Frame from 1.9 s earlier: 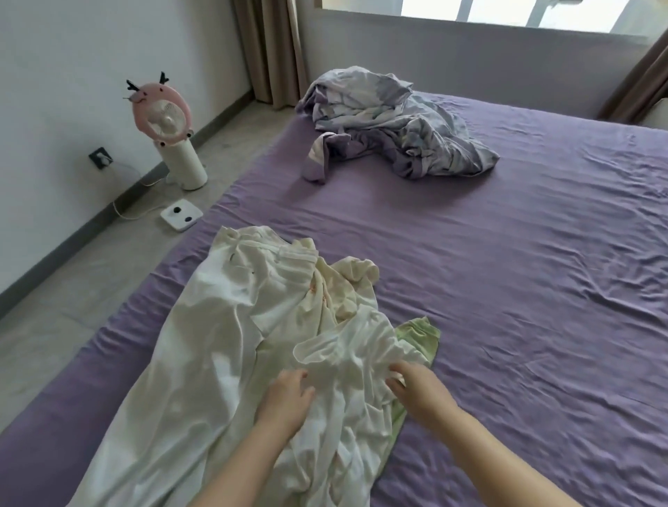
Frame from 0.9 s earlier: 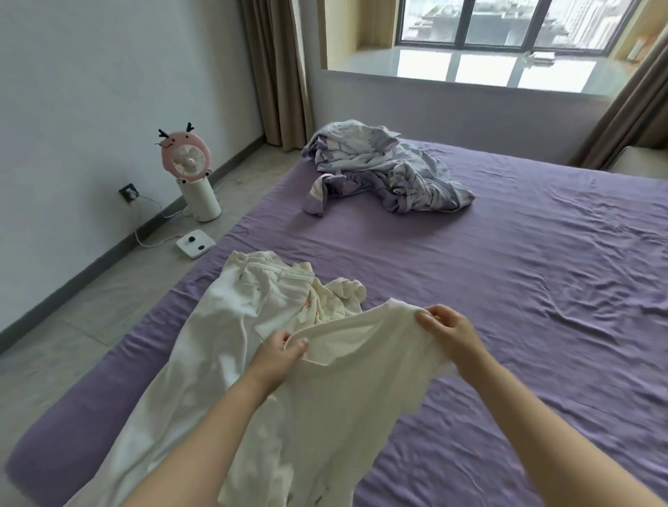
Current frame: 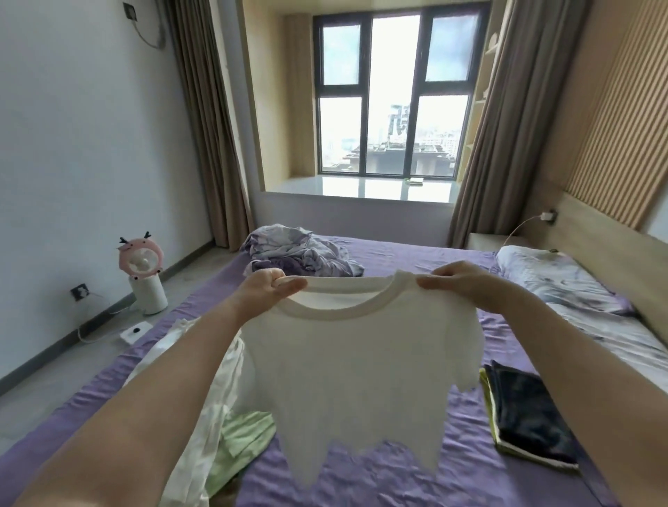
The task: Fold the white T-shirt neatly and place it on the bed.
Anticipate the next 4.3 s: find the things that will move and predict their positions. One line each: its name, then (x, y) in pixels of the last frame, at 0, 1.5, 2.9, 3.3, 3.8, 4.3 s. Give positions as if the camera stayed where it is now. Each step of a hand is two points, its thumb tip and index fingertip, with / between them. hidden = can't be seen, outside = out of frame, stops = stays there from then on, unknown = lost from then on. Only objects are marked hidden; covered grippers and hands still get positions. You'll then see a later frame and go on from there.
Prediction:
white T-shirt: (360, 376) (395, 467) (390, 436) (382, 444) stops
left hand: (306, 280)/(280, 287) (354, 344)/(342, 351) (362, 383)/(358, 369) (422, 432)/(429, 424) (445, 453)/(442, 434) (414, 439)/(417, 422)
right hand: (416, 279)/(422, 293) (474, 371)/(481, 386) (438, 390)/(443, 392) (453, 421)/(460, 423) (466, 413)/(472, 413) (437, 422)/(435, 414)

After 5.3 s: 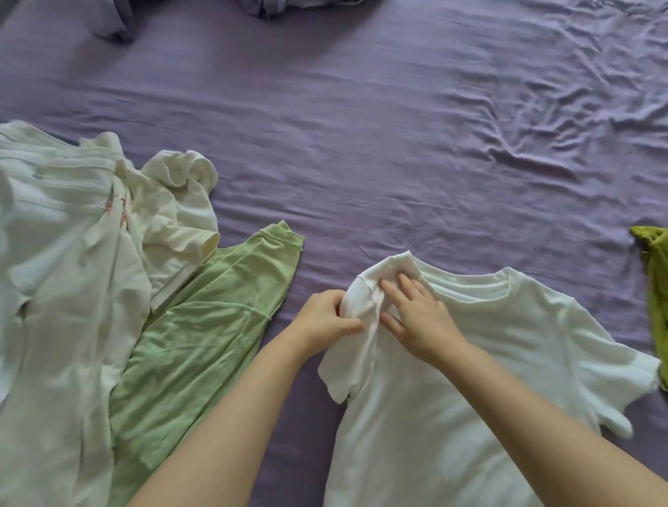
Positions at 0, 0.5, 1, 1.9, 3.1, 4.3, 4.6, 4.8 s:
white T-shirt: (464, 413) (457, 417) (457, 424) (460, 480) outside (471, 489) (464, 456) (465, 442)
left hand: (367, 324)/(351, 322) (300, 287)/(295, 288) (320, 339)/(312, 324) (325, 441)/(333, 470) outside outside (573, 468)/(564, 448) (576, 408)/(564, 379)
right hand: (378, 309)/(380, 275) (337, 332)/(362, 283) (319, 329)/(341, 270) outside/(425, 487) outside outside (629, 423)/(629, 410) (601, 376)/(616, 374)

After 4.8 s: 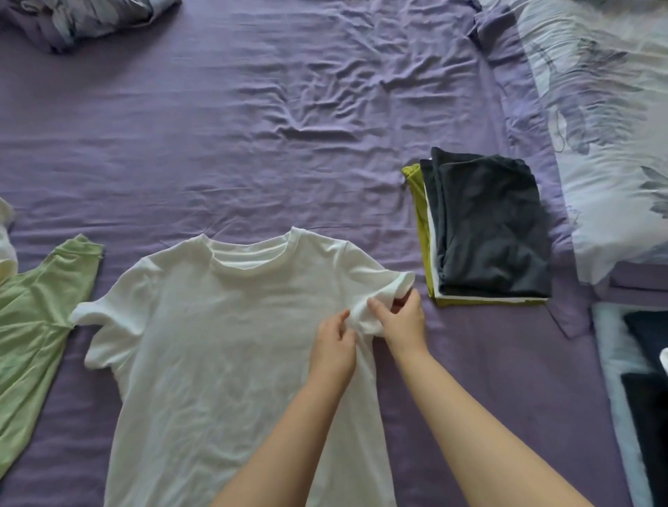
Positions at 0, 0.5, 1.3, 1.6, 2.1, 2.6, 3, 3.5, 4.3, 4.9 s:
white T-shirt: (248, 387) (247, 368) (240, 382) (244, 373) (200, 364) (184, 370) (236, 378) (255, 415) (246, 410) (219, 357)
left hand: (348, 332)/(348, 311) (351, 280)/(355, 281) (175, 341)/(174, 329) (98, 356)/(88, 354) (106, 356)/(108, 341) (116, 358)/(111, 342) (141, 370)/(160, 347) (133, 505)/(127, 474) outside (104, 338)/(113, 334)
right hand: (370, 300)/(393, 295) (372, 299)/(387, 267) (251, 309)/(258, 282) (132, 332)/(148, 304) (49, 313)/(74, 310) (113, 281)/(104, 285) (164, 336)/(159, 311) (179, 477)/(170, 446) outside (288, 321)/(296, 345)

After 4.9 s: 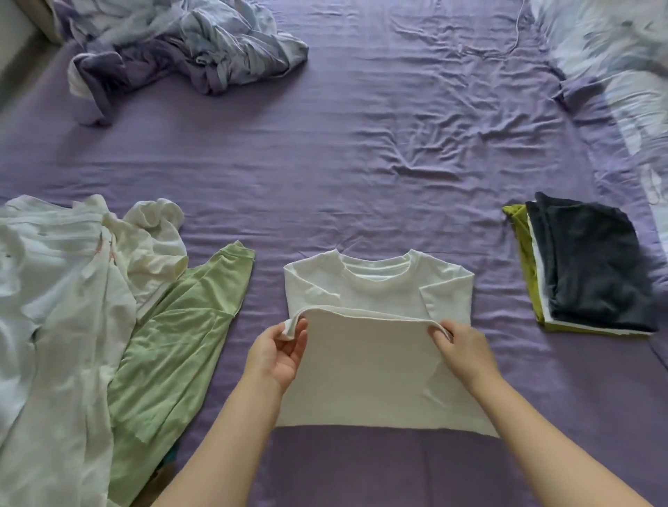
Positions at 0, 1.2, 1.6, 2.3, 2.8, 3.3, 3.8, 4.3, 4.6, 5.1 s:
white T-shirt: (378, 350) (374, 318) (372, 322) (375, 315) (376, 314) (407, 313) (426, 319) (442, 325) (530, 285) (589, 269)
left hand: (291, 325)/(302, 322) (389, 335)/(387, 323) (345, 364)/(337, 344) (281, 371)/(284, 367) (280, 372)/(281, 367) (409, 363)/(403, 345) (473, 360)/(463, 342) (420, 291)/(416, 302) (499, 246)/(497, 246) (591, 281)/(546, 236)
right hand: (431, 326)/(444, 347) (462, 283)/(465, 284) (478, 318)/(485, 298) (278, 307)/(283, 288) (286, 302)/(288, 282) (406, 283)/(399, 262) (468, 300)/(472, 290) (468, 315)/(468, 295) (568, 274)/(572, 252) (621, 289)/(654, 252)

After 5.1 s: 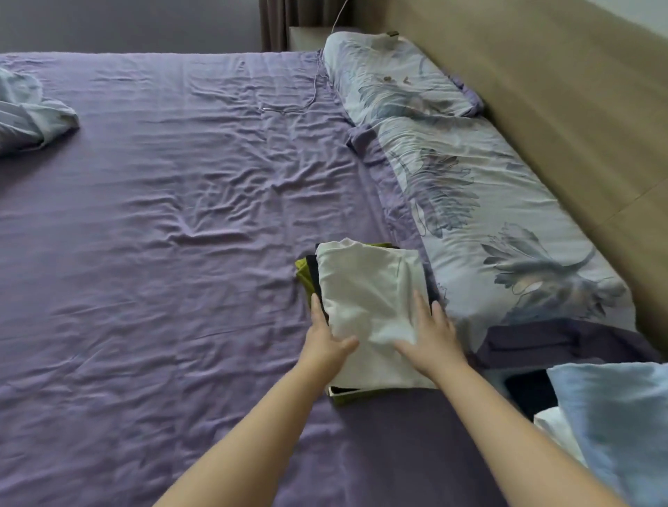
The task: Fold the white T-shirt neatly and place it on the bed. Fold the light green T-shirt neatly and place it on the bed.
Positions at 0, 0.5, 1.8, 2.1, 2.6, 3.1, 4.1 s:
white T-shirt: (374, 316) (368, 316) hidden hidden hidden (378, 356) (378, 356)
left hand: (355, 338)/(313, 294) (299, 394)/(294, 377) outside outside outside unknown
right hand: (392, 338)/(415, 289) (351, 358)/(354, 333) outside outside outside unknown

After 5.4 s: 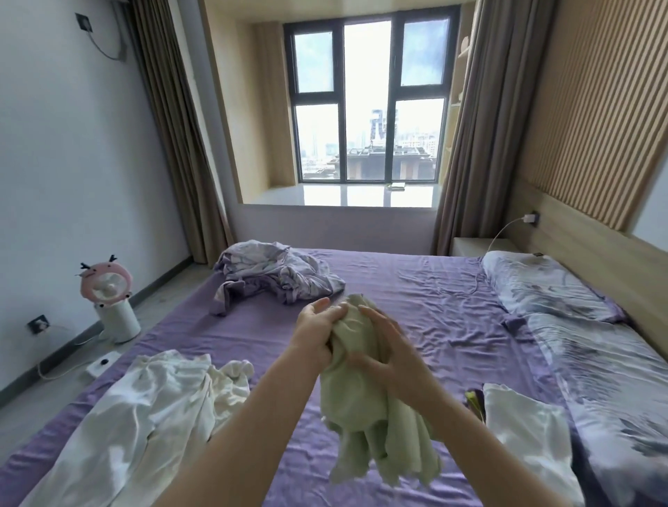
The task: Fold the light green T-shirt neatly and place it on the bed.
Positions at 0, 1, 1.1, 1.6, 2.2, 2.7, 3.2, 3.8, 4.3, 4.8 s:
light green T-shirt: (371, 402) (379, 446) (379, 445) (375, 459) (382, 467) (380, 464) (411, 484) (394, 444) (411, 461) (384, 481)
left hand: (346, 307)/(333, 300) (378, 349)/(367, 348) (385, 347)/(374, 359) (372, 369)/(371, 379) (366, 358)/(392, 374) (336, 361)/(329, 354) (383, 412)/(383, 428) (293, 332)/(302, 335) (398, 421)/(393, 418) (379, 380)/(396, 388)
right hand: (350, 354)/(355, 309) (398, 363)/(393, 373) (404, 359)/(402, 372) (384, 374)/(378, 383) (397, 385)/(403, 370) (400, 392)/(386, 392) (423, 381)/(424, 368) (459, 359)/(449, 359) (423, 357)/(403, 352) (396, 408)/(398, 429)

